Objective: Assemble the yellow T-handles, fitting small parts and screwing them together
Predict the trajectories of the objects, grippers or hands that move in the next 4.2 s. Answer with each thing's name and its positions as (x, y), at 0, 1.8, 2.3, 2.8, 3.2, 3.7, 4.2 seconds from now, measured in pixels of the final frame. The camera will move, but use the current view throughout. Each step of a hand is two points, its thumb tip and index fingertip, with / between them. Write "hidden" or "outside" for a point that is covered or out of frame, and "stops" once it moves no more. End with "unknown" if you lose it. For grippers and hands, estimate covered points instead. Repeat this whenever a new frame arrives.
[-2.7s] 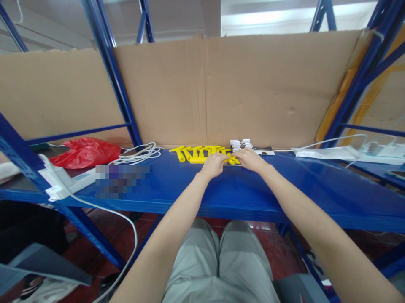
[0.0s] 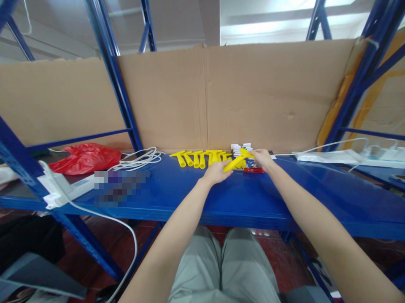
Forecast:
yellow T-handle with fitted head: (236, 162) (211, 160) stops
right hand: (248, 151)/(247, 155) (260, 160)/(261, 162) (261, 160)/(261, 162) (265, 161)/(264, 163) (268, 164)/(264, 162) (265, 165)/(262, 165) (273, 166)/(269, 165)

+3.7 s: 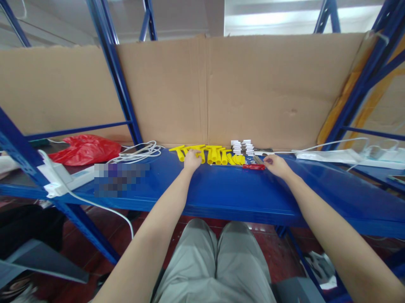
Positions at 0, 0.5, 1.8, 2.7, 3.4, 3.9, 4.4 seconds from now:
yellow T-handle: (196, 153) (195, 154) (196, 152) (198, 133) (218, 138) (227, 146) (228, 150)
red-handled screwdriver: (249, 167) (249, 167) (266, 170) (270, 170) (284, 170) stops
left hand: (198, 156)/(201, 153) (197, 155)/(200, 151) (202, 156)/(202, 152) (193, 137)/(191, 135) (210, 142)/(209, 140) (219, 149)/(219, 147) (220, 156)/(224, 150)
right hand: (264, 162)/(261, 162) (272, 163)/(268, 162) (274, 169)/(268, 168) (271, 168)/(268, 170) (250, 141)/(243, 150) (249, 144)/(242, 144) (247, 150)/(246, 149)

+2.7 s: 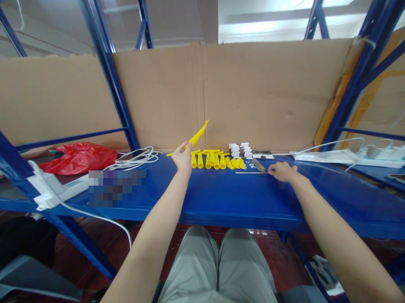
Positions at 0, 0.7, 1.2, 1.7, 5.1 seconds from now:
yellow T-handle: (196, 138) (216, 143) (225, 150) (226, 154) (208, 171)
red-handled screwdriver: (270, 173) (283, 173) stops
left hand: (190, 142)/(189, 139) (208, 146)/(206, 144) (217, 153)/(217, 151) (219, 160)/(222, 154) (220, 169)/(222, 166)
right hand: (270, 170)/(267, 173) (248, 144)/(241, 154) (247, 147)/(240, 147) (245, 153)/(244, 152) (259, 166)/(263, 164)

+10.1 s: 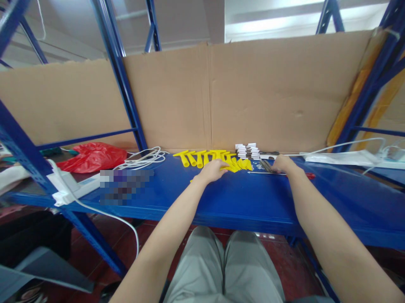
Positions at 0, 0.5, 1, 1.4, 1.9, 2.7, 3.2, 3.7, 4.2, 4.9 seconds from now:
flat metal blade: hidden hidden hidden hidden hidden hidden (268, 166) (257, 163) (246, 160) (244, 172)
left hand: (226, 170)/(230, 167) (226, 170)/(230, 167) (226, 170)/(229, 167) (226, 170)/(230, 167) (224, 166)/(223, 153) (221, 164)/(218, 150) (224, 167)/(221, 153) (224, 168)/(222, 155) stops
right hand: (270, 169)/(273, 167) (271, 170)/(273, 169) (271, 169)/(273, 167) (270, 167)/(273, 166) (252, 162)/(255, 161) (268, 165)/(271, 164) (267, 165)/(272, 167) unknown

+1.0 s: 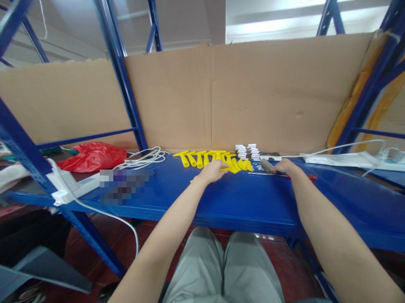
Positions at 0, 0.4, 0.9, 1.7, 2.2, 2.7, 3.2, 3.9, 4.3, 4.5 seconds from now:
flat metal blade: hidden hidden hidden hidden (268, 166) (258, 164) (246, 161) (244, 173) (245, 175) (245, 170)
left hand: (226, 171)/(229, 167) (227, 171)/(230, 167) (224, 167)/(223, 153) (221, 164)/(218, 151) (224, 168)/(221, 154) (225, 169)/(222, 155) (224, 169)/(222, 156) stops
right hand: (271, 170)/(274, 168) (270, 168)/(273, 167) (252, 163)/(255, 161) (269, 166)/(271, 165) (267, 166)/(273, 168) unknown

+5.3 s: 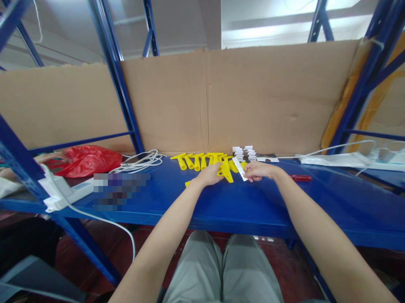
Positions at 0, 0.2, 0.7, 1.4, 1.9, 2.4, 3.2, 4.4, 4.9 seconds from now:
flat metal blade: (240, 169) (237, 169) (232, 170) (232, 172) (233, 171) (233, 171) (234, 166) (241, 174) (241, 173)
left hand: (223, 177)/(222, 164) (224, 177)/(224, 164) (225, 176)/(225, 161) (225, 176)/(227, 160) (225, 176)/(227, 158) (225, 176)/(232, 167) (227, 172)/(232, 161) (232, 176)/(240, 169) (231, 175)/(239, 168)
right hand: (245, 178)/(247, 178) (240, 176)/(243, 177) (233, 175)/(238, 178) (232, 179)/(238, 179) (232, 177)/(240, 178) (231, 175)/(240, 176) (232, 172)/(240, 171) (235, 162)/(238, 167) (233, 163)/(238, 167)

